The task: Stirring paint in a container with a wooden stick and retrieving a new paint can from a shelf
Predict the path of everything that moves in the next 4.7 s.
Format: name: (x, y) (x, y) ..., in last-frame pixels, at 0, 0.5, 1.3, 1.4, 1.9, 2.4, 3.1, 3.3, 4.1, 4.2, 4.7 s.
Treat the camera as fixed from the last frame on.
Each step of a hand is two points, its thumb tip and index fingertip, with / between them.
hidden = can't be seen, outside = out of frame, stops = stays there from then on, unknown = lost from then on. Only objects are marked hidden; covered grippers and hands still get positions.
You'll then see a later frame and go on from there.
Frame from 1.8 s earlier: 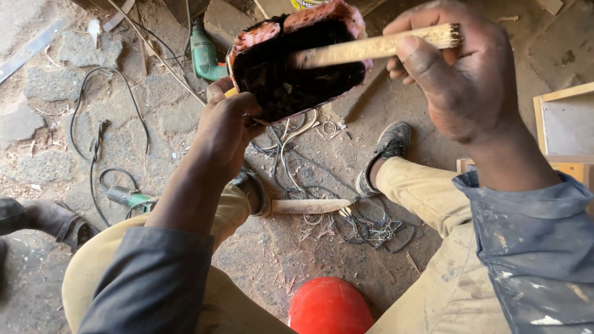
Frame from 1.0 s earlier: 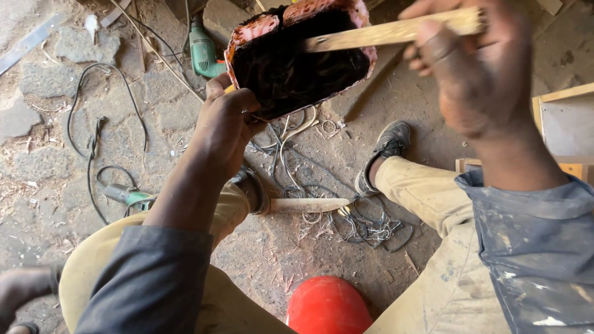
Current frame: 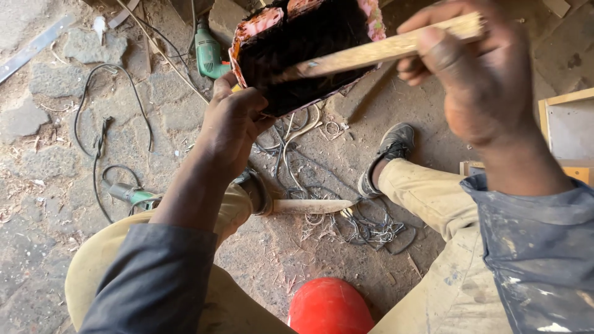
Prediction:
wooden stirring stick: (379, 50) (415, 30) (428, 32) (385, 57) (399, 29) (407, 46) (415, 40) (389, 33) (431, 24) (421, 43) (373, 58)
right hand: (430, 28)/(410, 28) (456, 8)/(446, 17) (460, 7)/(450, 32) (426, 29)/(411, 37) (459, 6)/(456, 27) (449, 21)/(441, 30) (454, 10)/(447, 27) (436, 16)/(435, 28) (474, 2)/(467, 30) (456, 15)/(444, 34) (414, 34)/(396, 48)

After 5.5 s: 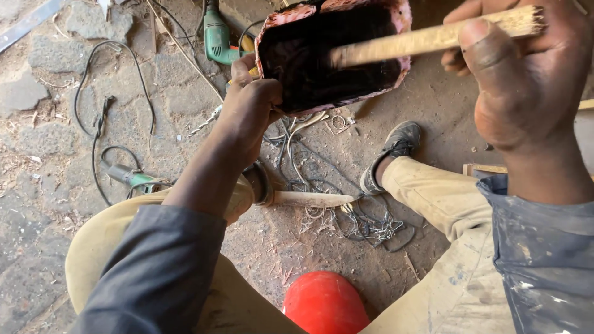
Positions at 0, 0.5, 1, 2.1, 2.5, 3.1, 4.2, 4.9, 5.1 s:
cut-open plastic paint container with pink-stained rim: (332, 54) (328, 50) (335, 55) (338, 57) (340, 53) (341, 42) (327, 40) stops
wooden stirring stick: (434, 39) (469, 20) (426, 53) (421, 55) (425, 48) (441, 52) (479, 24) (411, 48) (461, 20)
left hand: (282, 100)/(287, 66) (282, 106)/(279, 76) (289, 109)/(284, 79) (292, 111)/(289, 81) (291, 109)/(286, 71) (291, 97)/(276, 39) (290, 88)/(263, 44) (297, 87)/(272, 49) (292, 89)/(272, 49)
right hand: (478, 17)/(472, 14) (489, 8)/(489, 6) (452, 29)/(440, 35) (461, 27)/(445, 34) (468, 25)/(460, 27) (485, 41)/(469, 30) (506, 10)/(495, 8) (450, 35)/(439, 28) (483, 15)/(478, 10)

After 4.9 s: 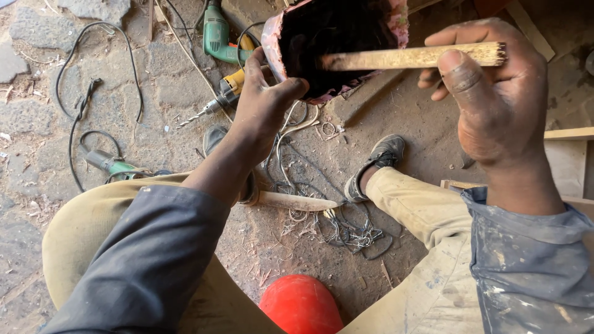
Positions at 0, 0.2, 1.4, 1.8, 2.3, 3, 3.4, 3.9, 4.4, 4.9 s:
cut-open plastic paint container with pink-stained rim: (335, 44) (334, 43) (336, 47) (336, 48) (344, 53) (338, 50) (344, 54) (340, 54) (338, 53) (343, 58)
wooden stirring stick: (412, 58) (457, 39) (462, 47) (452, 50) (401, 58) (444, 53) (407, 68) (439, 33) (471, 38) (446, 56)
left hand: (301, 85)/(278, 47) (296, 86)/(278, 48) (292, 92)/(287, 57) (291, 94)/(288, 62) (296, 98)/(294, 66) (291, 94)/(286, 70) (294, 96)/(290, 74) (294, 94)/(288, 76) (293, 94)/(286, 75) (296, 95)/(293, 79)
right hand: (448, 50)/(438, 44) (477, 36)/(471, 32) (489, 29)/(480, 34) (477, 33)/(468, 38) (449, 41)/(437, 39) (482, 31)/(471, 37) (451, 42)/(443, 48) (476, 27)/(477, 24) (501, 27)/(497, 29) (476, 33)/(463, 45)

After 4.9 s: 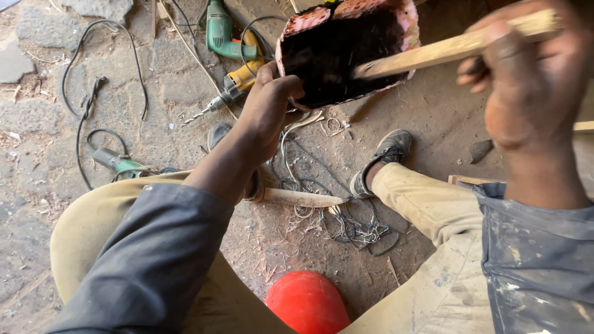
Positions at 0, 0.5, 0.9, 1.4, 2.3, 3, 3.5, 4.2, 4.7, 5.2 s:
cut-open plastic paint container with pink-stained rim: (348, 51) (351, 57) (354, 60) (353, 60) (361, 61) (366, 68) (365, 76) (357, 62) stops
wooden stirring stick: (457, 47) (427, 57) (424, 55) (432, 41) (470, 51) (447, 43) (453, 60) (459, 39) (426, 58) (411, 46)
left hand: (300, 91)/(297, 74) (304, 95)/(301, 80) (306, 96)/(304, 79) (305, 97)/(304, 80) (309, 101)/(311, 79) (310, 99)/(311, 68) (309, 87)/(309, 63) (302, 86)/(307, 49) (301, 90)/(299, 42) (303, 90)/(305, 54)
right hand: (489, 23)/(475, 36) (467, 28)/(451, 42) (471, 27)/(457, 37) (478, 21)/(468, 25) (497, 29)/(479, 38) (517, 33)/(499, 52) (522, 37)/(499, 48) (540, 31)/(503, 53) (507, 31)/(481, 50) (506, 27)/(485, 45)

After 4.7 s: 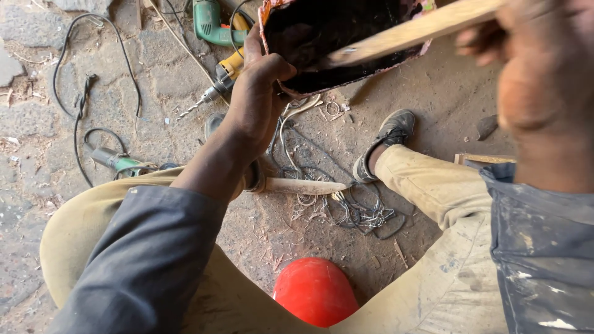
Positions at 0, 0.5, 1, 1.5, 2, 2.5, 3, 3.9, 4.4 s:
wooden stirring stick: (422, 29) (405, 16) (442, 10) (433, 33) (418, 13) (468, 7) (426, 31) (451, 5) (460, 19)
left hand: (286, 74)/(282, 21) (287, 74)/(289, 34) (289, 76)/(289, 36) (293, 82)/(292, 47) (294, 82)/(295, 41) (291, 80)/(292, 41) stops
right hand: outside/(484, 14) outside/(488, 8) outside/(510, 18) outside/(477, 20) outside/(474, 6) outside/(508, 24) outside/(470, 8) outside/(504, 7) outside/(510, 28)

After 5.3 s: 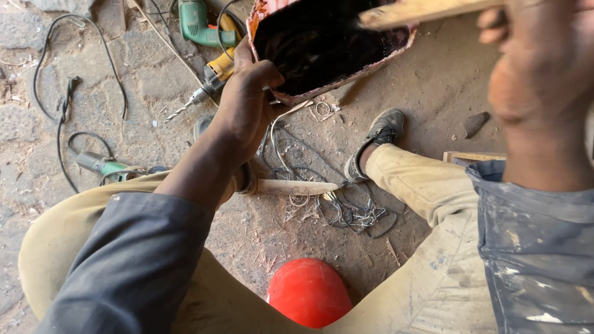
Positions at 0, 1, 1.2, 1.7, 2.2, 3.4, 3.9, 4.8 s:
cut-open plastic paint container with pink-stained rim: (331, 43) (327, 28) (323, 25) stops
wooden stirring stick: (455, 6) (481, 2) outside outside (448, 13) (458, 9) outside outside
left hand: (277, 85)/(275, 40) (294, 71)/(236, 7) (293, 67)/(233, 8) (289, 65)/(233, 10) (290, 66)/(237, 13) (290, 67)/(245, 14) stops

